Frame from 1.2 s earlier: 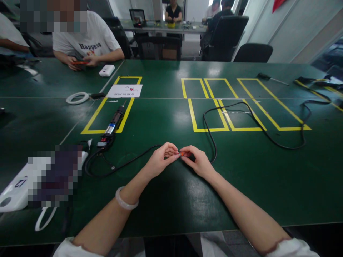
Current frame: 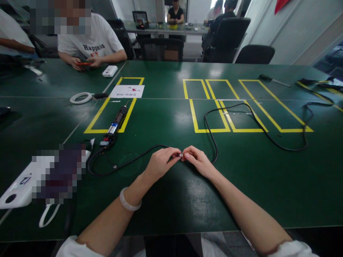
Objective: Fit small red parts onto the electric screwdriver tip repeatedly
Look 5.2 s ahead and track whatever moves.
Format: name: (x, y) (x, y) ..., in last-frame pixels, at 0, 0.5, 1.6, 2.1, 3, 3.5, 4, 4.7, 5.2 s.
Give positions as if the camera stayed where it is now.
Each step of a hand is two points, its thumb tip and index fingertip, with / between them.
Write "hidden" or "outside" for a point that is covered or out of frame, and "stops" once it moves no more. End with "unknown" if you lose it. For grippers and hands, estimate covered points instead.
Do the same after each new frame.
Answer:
black electric screwdriver: (115, 126) (115, 126) (122, 126) (164, 136) (174, 140) (174, 141) (174, 138) (136, 126) (116, 124)
left hand: (179, 158)/(180, 154) (178, 157)/(179, 154) (128, 135)/(121, 128) (167, 154)/(163, 134) (178, 162)/(174, 141) (180, 165)/(174, 140) (177, 158)/(177, 142) (138, 142)/(137, 128) (121, 136)/(115, 126)
right hand: (184, 155)/(183, 157) (183, 158)/(183, 154) (184, 155)/(185, 153) (186, 154)/(186, 151) (182, 162)/(183, 160) (181, 160)/(177, 159) (186, 158)/(178, 154) (191, 150)/(185, 149) (191, 151)/(185, 150)

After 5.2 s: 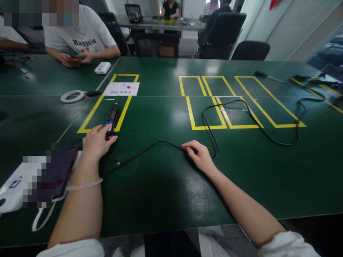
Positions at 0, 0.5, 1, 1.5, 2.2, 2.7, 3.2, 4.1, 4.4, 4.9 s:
black electric screwdriver: (110, 123) (109, 123) (109, 124) (109, 124) (109, 124) (110, 120) (109, 124) (168, 135) stops
small red part: hidden (111, 137) (164, 142) (178, 152) (177, 152) (179, 152) (178, 153) (179, 152) (177, 153) hidden
left hand: (117, 135)/(110, 125) (117, 136)/(110, 135) (165, 144)/(165, 139) (178, 157)/(178, 150) (178, 154)/(179, 152) (126, 133)/(115, 122) (117, 136)/(107, 129) (174, 157)/(169, 138) (174, 158)/(170, 139) (175, 154)/(170, 138)
right hand: (188, 148)/(182, 148) (188, 148)/(182, 148) (186, 150)/(180, 148) (180, 155)/(179, 151) (181, 156)/(180, 151) (181, 156)/(181, 152) (180, 156)/(180, 153) (181, 155)/(181, 153) (178, 156)/(178, 154) (181, 157)/(173, 152)

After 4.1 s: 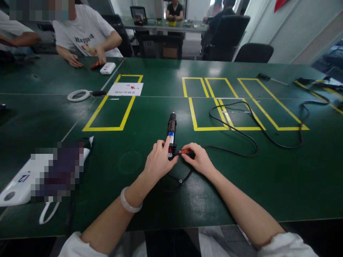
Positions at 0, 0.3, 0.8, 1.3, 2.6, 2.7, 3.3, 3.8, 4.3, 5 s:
black electric screwdriver: (171, 135) (173, 135) (172, 135) (173, 134) (128, 124) (118, 121) (110, 119) stops
small red part: (181, 152) (179, 153) hidden hidden hidden hidden (106, 132) (175, 148) (178, 153) (178, 153)
left hand: (176, 156)/(171, 137) (176, 158)/(172, 139) (177, 154)/(172, 137) (176, 154)/(171, 137) (131, 138)/(126, 126) (122, 136)/(117, 125) (112, 132)/(106, 133) (174, 150)/(175, 145) (177, 158)/(180, 149) (176, 155)/(177, 153)
right hand: (183, 155)/(182, 152) (180, 155)/(180, 153) (182, 157)/(175, 152) (186, 152)/(179, 149) (192, 147)/(185, 145) (191, 147)/(185, 145) (190, 148)/(183, 147) (185, 154)/(179, 148) (180, 155)/(181, 153) (179, 158)/(180, 153)

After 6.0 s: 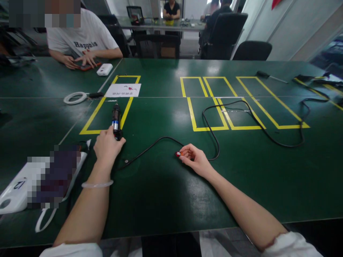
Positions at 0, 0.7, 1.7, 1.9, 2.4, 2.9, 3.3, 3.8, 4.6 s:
black electric screwdriver: (116, 124) (176, 136) (175, 135) (174, 134) (141, 127) (111, 122) stops
small red part: (177, 154) (184, 151) (178, 151) hidden hidden hidden (108, 135) (138, 131) (180, 153)
left hand: (125, 137)/(115, 129) (178, 158)/(176, 138) (178, 154)/(175, 137) (174, 154)/(172, 138) (142, 145)/(137, 131) (112, 135)/(103, 128) (112, 136)/(105, 131) (140, 135)/(139, 131) (179, 159)/(179, 150)
right hand: (180, 158)/(180, 154) (186, 155)/(185, 152) (188, 153)/(180, 146) (189, 151)/(181, 148) (191, 149)/(184, 146) (190, 150)/(184, 147) (190, 150)/(183, 147) (189, 151)/(182, 148) (183, 156)/(181, 152)

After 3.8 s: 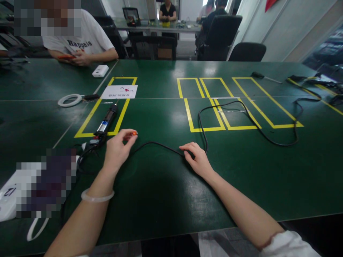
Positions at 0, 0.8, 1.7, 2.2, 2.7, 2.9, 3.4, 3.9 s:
black electric screwdriver: (105, 124) (105, 124) (105, 124) (105, 124) (108, 124) (118, 128) (159, 148) (167, 155)
small red part: (135, 133) (177, 154) (176, 155) (179, 153) (180, 152) (181, 150) (186, 145) (204, 162)
left hand: (136, 138)/(136, 133) (176, 160)/(176, 151) (175, 158)/(177, 154) (132, 135)/(126, 123) (114, 140)/(104, 133) (122, 144)/(115, 135) (164, 170)/(158, 151) (169, 186)/(169, 157)
right hand: (186, 152)/(179, 149) (180, 158)/(178, 154) (178, 160)/(178, 154) (180, 157)/(179, 153) (181, 155)/(180, 152) (182, 153)/(182, 150) (187, 147)/(188, 145) (204, 163)/(205, 162)

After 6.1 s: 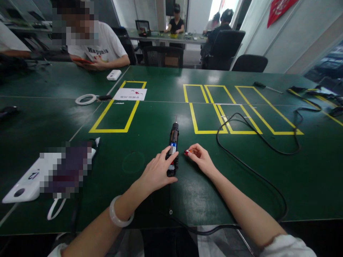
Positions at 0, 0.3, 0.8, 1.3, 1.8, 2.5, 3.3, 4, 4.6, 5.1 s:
black electric screwdriver: (173, 148) (172, 147) (172, 147) (173, 145) (144, 137) (127, 127) (126, 128) (125, 132) stops
small red part: (186, 153) (182, 162) (178, 163) (175, 163) hidden hidden (123, 143) (189, 157) (191, 150) (209, 153)
black power cable: (257, 175) (257, 175) (257, 175) (257, 175) (257, 175) (257, 175) (257, 175) (257, 175) (236, 175) (212, 188)
left hand: (175, 178)/(178, 152) (175, 176)/(176, 153) (176, 174)/(174, 149) (178, 165)/(176, 147) (151, 151)/(146, 136) (136, 141)/(128, 129) (129, 142)/(123, 144) (189, 158)/(188, 157) (234, 233)/(232, 228) outside
right hand: (187, 153)/(189, 152) (184, 164)/(184, 161) (180, 166)/(178, 164) (186, 166)/(177, 162) (205, 148)/(200, 147) (205, 149)/(201, 148) (199, 150)/(195, 149) (188, 158)/(189, 156) (190, 151)/(191, 149) (209, 154)/(210, 152)

